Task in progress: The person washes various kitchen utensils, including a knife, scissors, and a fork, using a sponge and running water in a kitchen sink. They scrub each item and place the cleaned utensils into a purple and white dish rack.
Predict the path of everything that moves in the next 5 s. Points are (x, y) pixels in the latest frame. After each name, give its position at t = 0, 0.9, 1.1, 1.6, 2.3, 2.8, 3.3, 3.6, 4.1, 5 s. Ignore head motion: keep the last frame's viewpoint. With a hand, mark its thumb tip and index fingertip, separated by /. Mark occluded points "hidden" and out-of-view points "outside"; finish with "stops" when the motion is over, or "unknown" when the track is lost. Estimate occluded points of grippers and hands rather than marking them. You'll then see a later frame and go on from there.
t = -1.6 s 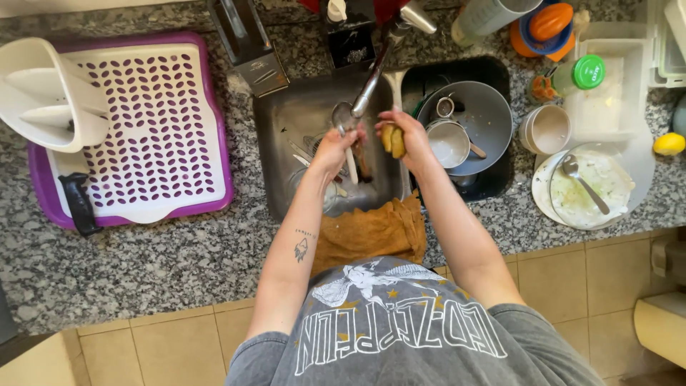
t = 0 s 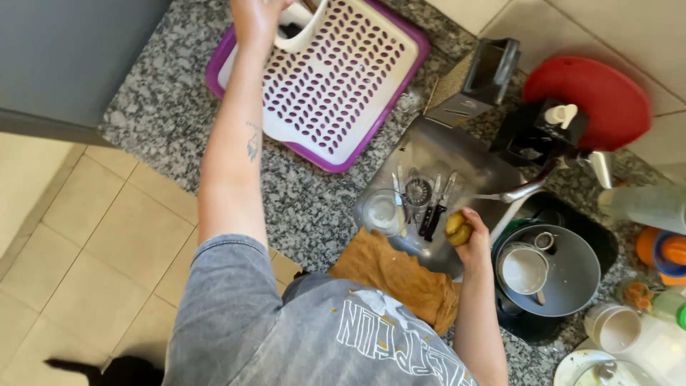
yellow sponge: (458, 228) (362, 225) (359, 196) (323, 7) hidden hidden hidden hidden (376, 185) (543, 136)
large black-handled chef's knife: hidden (314, 181) (350, 173) outside outside outside outside (365, 98) (367, 92) (376, 100)
right hand: (464, 211)/(466, 213) (350, 207)/(350, 188) (354, 170)/(354, 166) outside outside outside (379, 5)/(379, 10) (362, 100)/(366, 104) (387, 161)/(392, 170) (563, 127)/(557, 133)

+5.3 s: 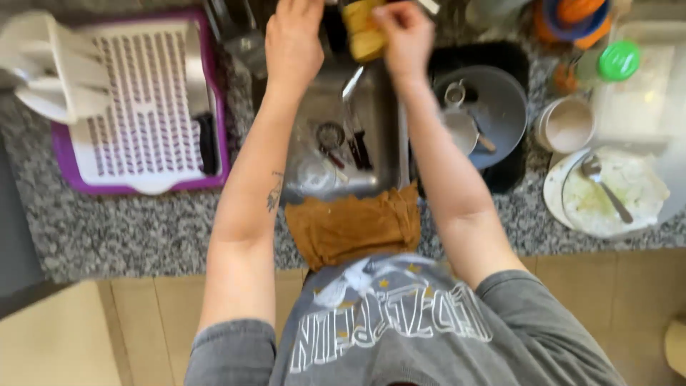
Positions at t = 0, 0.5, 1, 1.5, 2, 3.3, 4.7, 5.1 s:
yellow sponge: (364, 30) (328, 107) (368, 119) (371, 143) (351, 96) (355, 137) (347, 99) (351, 121)
bunch of small knives and cutlery: (349, 146) (349, 146) (349, 146) (342, 121) (330, 137) (336, 117) (321, 136) (298, 140)
left hand: (305, 28)/outside (354, 147)/(351, 148) (360, 149)/(343, 141) (341, 120)/(341, 119) (318, 152)/(317, 151) (337, 120)/(334, 121) (312, 154)/(311, 156) (313, 155)/(301, 152)
right hand: (380, 14)/(384, 17) (318, 102)/(326, 111) (362, 120)/(369, 111) (376, 128)/(371, 131) (349, 79)/(352, 91) (343, 145)/(348, 137) (340, 86)/(340, 102) (352, 150)/(360, 144)

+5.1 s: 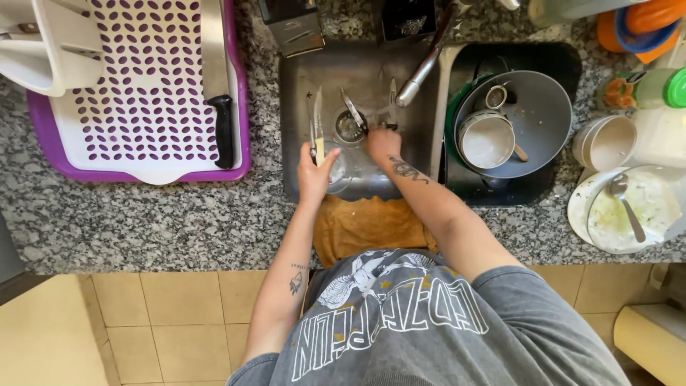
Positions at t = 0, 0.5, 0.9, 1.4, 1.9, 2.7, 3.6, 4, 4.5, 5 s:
yellow sponge: (378, 115) (383, 148) (370, 120) (400, 98) (379, 157) (387, 103) hidden hidden hidden hidden
bunch of small knives and cutlery: (317, 131) (360, 112) (363, 117) (369, 135) (362, 127) (366, 151) (372, 134) (388, 120) (384, 126) (395, 129)
left hand: (336, 151)/(321, 146) (372, 122)/(366, 128) (367, 139)/(363, 139) (365, 147)/(358, 153) (375, 149)/(361, 149) (372, 171)/(364, 167) (380, 154)/(371, 143) (393, 142)/(384, 127) (387, 149)/(381, 140) (402, 151)/(399, 140)
right hand: (366, 140)/(375, 134) (376, 153)/(377, 140) (376, 109)/(368, 121) (399, 91)/(400, 99) (370, 149)/(381, 149) (382, 94)/(382, 111) (369, 124)/(369, 113) (384, 111)/(394, 96) (371, 124)/(378, 120) (384, 117)/(390, 114)

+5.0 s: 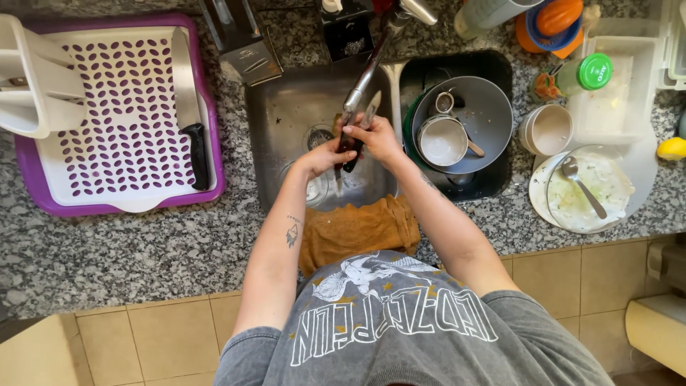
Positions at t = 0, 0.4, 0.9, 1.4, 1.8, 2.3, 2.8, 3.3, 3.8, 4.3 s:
bunch of small knives and cutlery: (352, 137) (324, 124) (278, 101) (293, 146) (346, 107) (302, 111) (332, 122) (354, 160) outside outside
left hand: (361, 156)/(358, 148) (337, 139)/(334, 134) (304, 114)/(298, 100) (315, 156)/(296, 144) (356, 111)/(356, 109) (322, 109)/(316, 101) (330, 118)/(322, 113) (333, 179)/(315, 159) (13, 163)/outside outside
right hand: (339, 127)/(345, 124) (322, 116)/(325, 121) (344, 152)/(345, 147) (336, 130)/(337, 120) (392, 136)/(392, 127) (335, 132)/(350, 119) (363, 95)/(346, 93) (342, 160)/(347, 155) outside outside

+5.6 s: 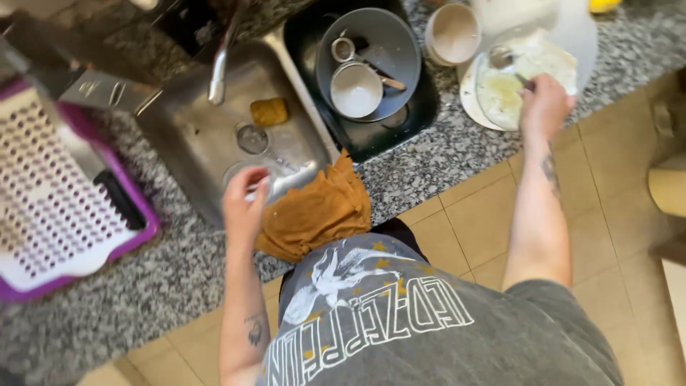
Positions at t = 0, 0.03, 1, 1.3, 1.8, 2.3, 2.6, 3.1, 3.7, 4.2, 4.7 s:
yellow sponge: (269, 112) (269, 112) (255, 109) (250, 115) (242, 127) (261, 125) (252, 132) (261, 136) (273, 138) (274, 145) (264, 147)
metal spoon: (517, 72) (516, 69) (212, 149) (236, 148) (238, 152) (232, 146) (238, 153) (256, 181) (272, 185) (274, 185) (272, 173)
left hand: (264, 181)/(267, 173) (275, 178)/(280, 171) (216, 158)/(224, 155) (237, 152)/(242, 152) (238, 161)/(241, 158) (231, 158)/(240, 160) (250, 167)/(249, 161) (262, 191)/(265, 192) (276, 192)/(279, 196) (279, 192)/(283, 196) (281, 182)/(276, 188)
right hand: (520, 93)/(524, 90) (517, 93)/(523, 90) (249, 124)/(252, 108) (221, 121)/(229, 119) (215, 103)/(231, 113) (255, 100)/(252, 106) (242, 119)/(246, 124) (254, 128)/(260, 136) (272, 125)/(267, 136) (273, 126)/(269, 142) (256, 92)/(263, 129)

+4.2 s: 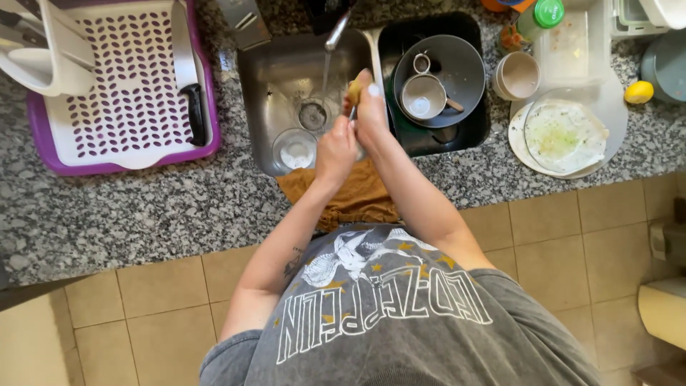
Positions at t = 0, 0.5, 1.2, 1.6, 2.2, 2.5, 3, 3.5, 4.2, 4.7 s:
yellow sponge: (355, 91) (353, 83) (361, 88) (361, 112) (359, 94) (358, 83) hidden hidden (325, 76) (325, 76)
metal spoon: (353, 113) (350, 108) (339, 93) (345, 120) (348, 122) (344, 107) (351, 114) (320, 93) (328, 61) (335, 67)
left hand: (352, 123)/(351, 131) (351, 122)/(344, 125) (328, 115)/(329, 122) (326, 138)/(329, 132) (337, 139)/(331, 135) (333, 118)/(327, 131) (343, 117)/(333, 130) (308, 115)/(312, 123) (334, 67)/(327, 60) (327, 57)/(327, 52)
right hand: (362, 73)/(350, 88) (368, 31)/(356, 69) (385, 46)/(353, 64) (354, 57)/(359, 88) (352, 57)/(359, 81) (347, 46)/(355, 52) (334, 78)/(356, 103) (345, 51)/(342, 56) (334, 57)/(336, 59) (344, 62)/(329, 68)

